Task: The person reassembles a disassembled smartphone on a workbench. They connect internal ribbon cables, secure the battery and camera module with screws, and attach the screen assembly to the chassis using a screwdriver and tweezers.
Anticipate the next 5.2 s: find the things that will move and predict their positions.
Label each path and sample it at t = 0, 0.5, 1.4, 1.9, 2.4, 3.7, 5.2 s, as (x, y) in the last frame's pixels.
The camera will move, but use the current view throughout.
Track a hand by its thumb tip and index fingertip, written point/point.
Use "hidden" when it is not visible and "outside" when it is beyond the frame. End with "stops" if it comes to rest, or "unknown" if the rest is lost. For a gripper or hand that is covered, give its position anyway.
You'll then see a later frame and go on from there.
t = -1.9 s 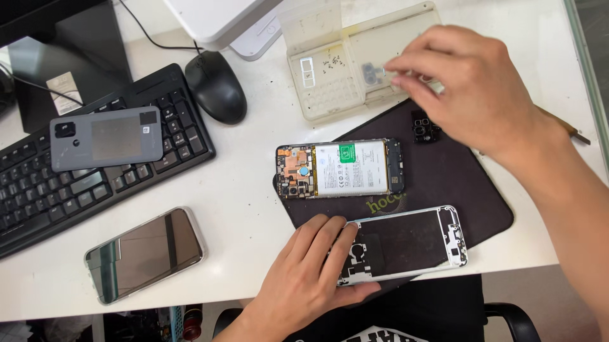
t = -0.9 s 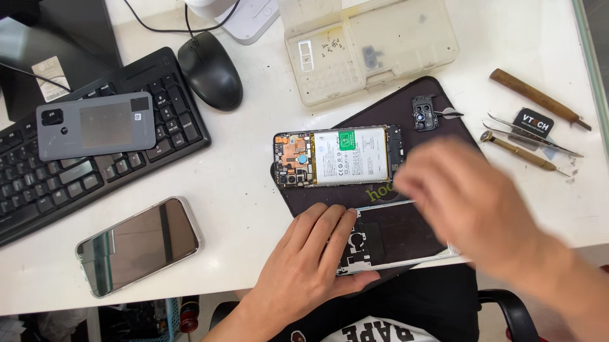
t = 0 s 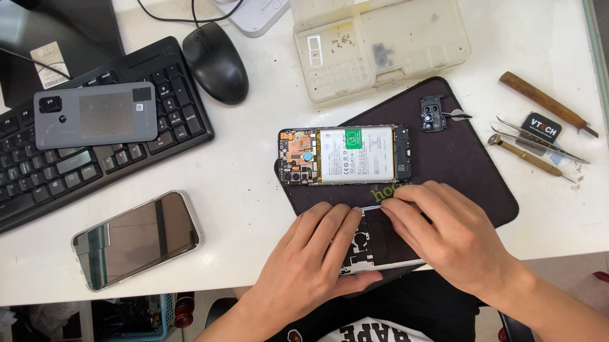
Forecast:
white and blue phone midframe: (395, 237) (392, 238) (392, 236) (393, 238) (395, 237) (379, 221) (397, 230)
left hand: (377, 279)/(353, 212) (377, 280)/(361, 217) (382, 279)/(367, 219) (380, 280)/(367, 221) (378, 291)/(353, 217) (356, 217)/(341, 210) (303, 199)/(318, 127)
right hand: (395, 217)/(394, 201) (387, 215)/(390, 202) (390, 220)/(390, 202) (389, 220)/(391, 201) (389, 221)/(392, 202) (380, 215)/(382, 200) (428, 184)/(431, 171)

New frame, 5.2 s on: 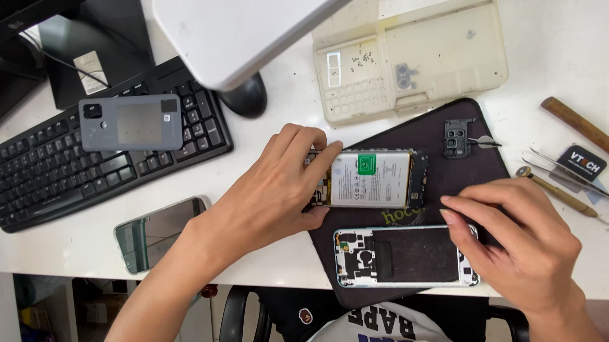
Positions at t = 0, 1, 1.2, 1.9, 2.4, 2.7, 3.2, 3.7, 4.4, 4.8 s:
phone screen assembly with battery: (360, 180) (404, 272) (417, 287) (423, 290) (416, 277) (419, 272) (439, 268) (444, 271) (433, 243) (406, 249)
left hand: (318, 214)/(336, 145) outside/(403, 263) outside/(407, 325) (372, 339)/(382, 303) (379, 278)/(375, 274) (389, 269)/(377, 282) (340, 281)/(390, 285) (334, 307)/(339, 283) (357, 304)/(339, 217) (355, 297)/(343, 213)
right hand: (448, 210)/(452, 198) (423, 267)/(401, 264) (429, 294)/(421, 284) (449, 305)/(435, 289) (441, 336)/(415, 236) (436, 322)/(424, 224) (455, 334)/(414, 245) (483, 323)/(429, 276) (445, 297)/(421, 219) (420, 298)/(405, 227)

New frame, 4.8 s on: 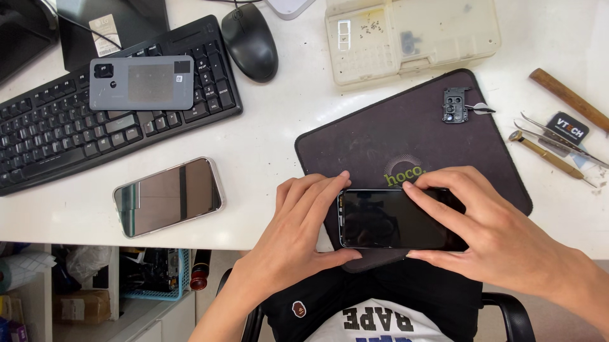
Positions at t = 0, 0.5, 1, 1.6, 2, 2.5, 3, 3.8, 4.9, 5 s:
phone screen assembly with battery: (405, 219) (402, 217) (400, 219) (392, 225) (389, 230) (388, 230) (401, 222) (403, 218) (403, 235) (401, 235)
white and blue phone midframe: (402, 219) (401, 209) (400, 208) (393, 214) (390, 219) (388, 221) (402, 214) (404, 210) (400, 230) (398, 230)
curved metal tweezers: (563, 142) (563, 142) (563, 142) (563, 142) (563, 142) (563, 142) (563, 142) (564, 150) (464, 202) (459, 201)
left hand: (356, 261)/(347, 173) (358, 257)/(349, 190) (364, 257)/(349, 203) (368, 247)/(360, 209) (353, 226)/(361, 215) (351, 226)/(358, 213) (376, 246)/(356, 195) (373, 257)/(362, 196) (345, 238)/(358, 224) (344, 236)/(357, 223)
right hand: (419, 264)/(406, 191) (418, 264)/(412, 199) (405, 264)/(413, 212) (412, 254)/(409, 220) (420, 242)/(403, 229) (422, 243)/(404, 230) (430, 251)/(417, 215) (553, 163)/(556, 151) (446, 225)/(425, 204) (444, 224)/(423, 202)

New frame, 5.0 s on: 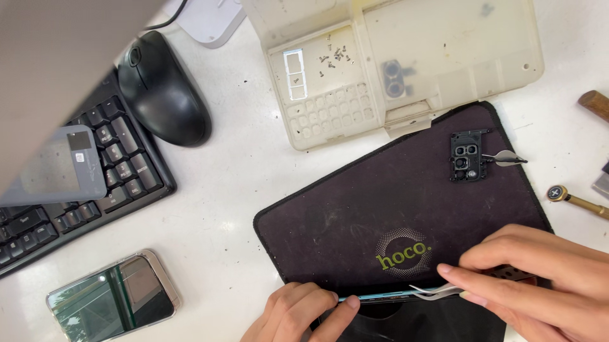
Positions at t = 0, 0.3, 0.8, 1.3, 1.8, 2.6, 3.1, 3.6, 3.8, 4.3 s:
phone screen assembly with battery: (411, 321) (412, 319) (411, 308) (406, 305) (419, 308) (397, 243) (389, 204) (377, 203) stops
white and blue phone midframe: (407, 314) (408, 311) (411, 303) (406, 300) (418, 303) (410, 309) (410, 309) (402, 304) (406, 303) (406, 299)
curved metal tweezers: (487, 280) (487, 278) (491, 280) (470, 269) (464, 258) (473, 196) (454, 166) (427, 303) (427, 296) (420, 286)
small blue side button strip: hidden hidden hidden hidden hidden (381, 294) (381, 294) (371, 283) (372, 278) (373, 268)
left hand: (342, 309)/(355, 298) (342, 308)/(352, 289) outside/(346, 276) outside/(350, 278) outside/(354, 279) (327, 293)/(320, 204) (327, 253)/(318, 182) (358, 294)/(357, 280) (358, 287)/(357, 278) (349, 286)/(355, 275)
right hand: (466, 299)/(438, 274) (477, 291)/(448, 263) outside/(467, 269) outside/(455, 258) outside/(453, 250) (459, 290)/(449, 191) (430, 250)/(420, 159) (395, 298)/(393, 283) (389, 289)/(395, 275) (396, 282)/(395, 266)

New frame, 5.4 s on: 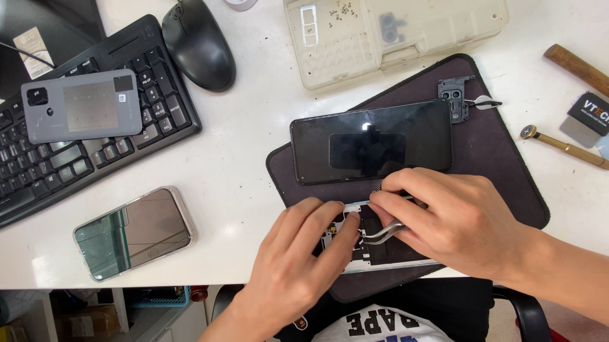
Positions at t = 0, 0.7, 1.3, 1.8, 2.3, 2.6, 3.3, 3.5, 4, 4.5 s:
curved metal tweezers: (406, 222) (411, 225) (435, 233) (423, 231) (414, 227) (418, 223) (419, 232) (419, 235) (421, 239) (427, 245)
small blue side button strip: (360, 203) (362, 204) (376, 204) (374, 203) (370, 203) (368, 205) (373, 207) (375, 210) stops
left hand: (346, 244)/(349, 215) (347, 243)/(358, 207) (345, 248)/(357, 210) (345, 246)/(355, 209) (347, 243)/(357, 210) (346, 244)/(356, 210) (346, 251)/(357, 213) (350, 255)/(361, 216) (348, 252)/(364, 221) (349, 249)/(363, 221)
right hand: (385, 223)/(381, 201) (396, 227)/(385, 199) (416, 225)/(401, 204) (401, 216)/(408, 202) (390, 217)/(399, 201) (394, 225)/(398, 200) (394, 223)/(403, 198) (393, 227)/(404, 203) (392, 226)/(401, 205) (406, 242)/(405, 209)

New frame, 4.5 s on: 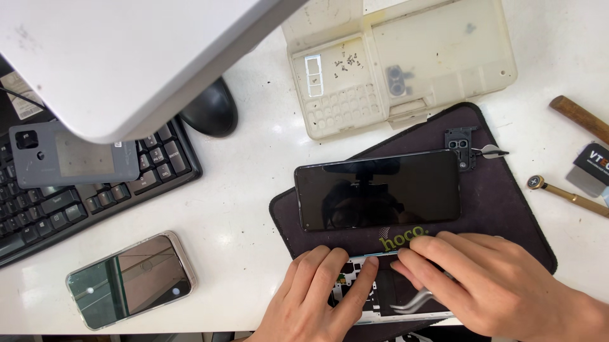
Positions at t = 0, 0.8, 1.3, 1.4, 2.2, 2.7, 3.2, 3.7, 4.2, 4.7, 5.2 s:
phone screen assembly with battery: (377, 190) (377, 190) (377, 190) (377, 190) (377, 190) (373, 191) (391, 193) (388, 207) (415, 269) (403, 285) (401, 286)
curved metal tweezers: (436, 290) (448, 323) (434, 302) (435, 302) (480, 315) (532, 213) hidden hidden hidden (526, 216) (526, 216)
left hand: (355, 290)/(369, 261) (350, 285)/(371, 259) (359, 288)/(371, 266) (360, 287)/(372, 267) (353, 301)/(349, 270) (332, 237)/(343, 166) (322, 246)/(349, 162) (344, 275)/(355, 162) outside/(381, 268) (368, 336)/(364, 281) (370, 327)/(352, 280)
right hand: (414, 285)/(413, 250) (433, 314)/(415, 281) (415, 281)/(404, 260) (412, 278)/(401, 259) (443, 314)/(426, 267) (525, 228)/(520, 201) (438, 238)/(441, 183) (420, 256)/(399, 151) (448, 299)/(443, 227) (430, 323)/(417, 259) (421, 318)/(419, 258)

